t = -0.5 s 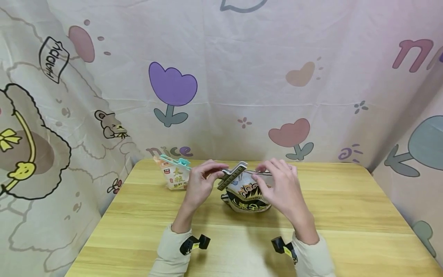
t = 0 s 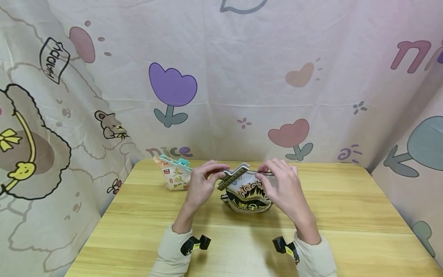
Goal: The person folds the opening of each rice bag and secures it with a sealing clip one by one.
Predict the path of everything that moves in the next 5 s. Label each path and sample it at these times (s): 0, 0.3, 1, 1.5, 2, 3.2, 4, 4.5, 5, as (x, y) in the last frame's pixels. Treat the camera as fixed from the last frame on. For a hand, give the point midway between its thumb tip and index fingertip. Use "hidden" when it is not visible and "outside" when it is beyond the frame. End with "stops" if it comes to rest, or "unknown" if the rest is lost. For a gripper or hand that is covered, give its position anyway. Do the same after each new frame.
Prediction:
white, black and gold rice bag: (247, 193) (247, 193) (248, 193) (248, 193) (249, 193) (254, 195) (251, 188) (249, 180) (238, 167)
gray-brown sealing clip: (251, 172) (252, 172) (253, 172) (253, 172) (253, 172) (263, 171) (257, 158) (254, 147) (241, 138)
left hand: (223, 171) (226, 172) (228, 172) (228, 173) (229, 173) (254, 171) (248, 159) (244, 147) (232, 137)
right hand: (253, 176) (252, 176) (251, 175) (251, 176) (255, 175) (266, 174) (260, 160) (254, 148) (242, 138)

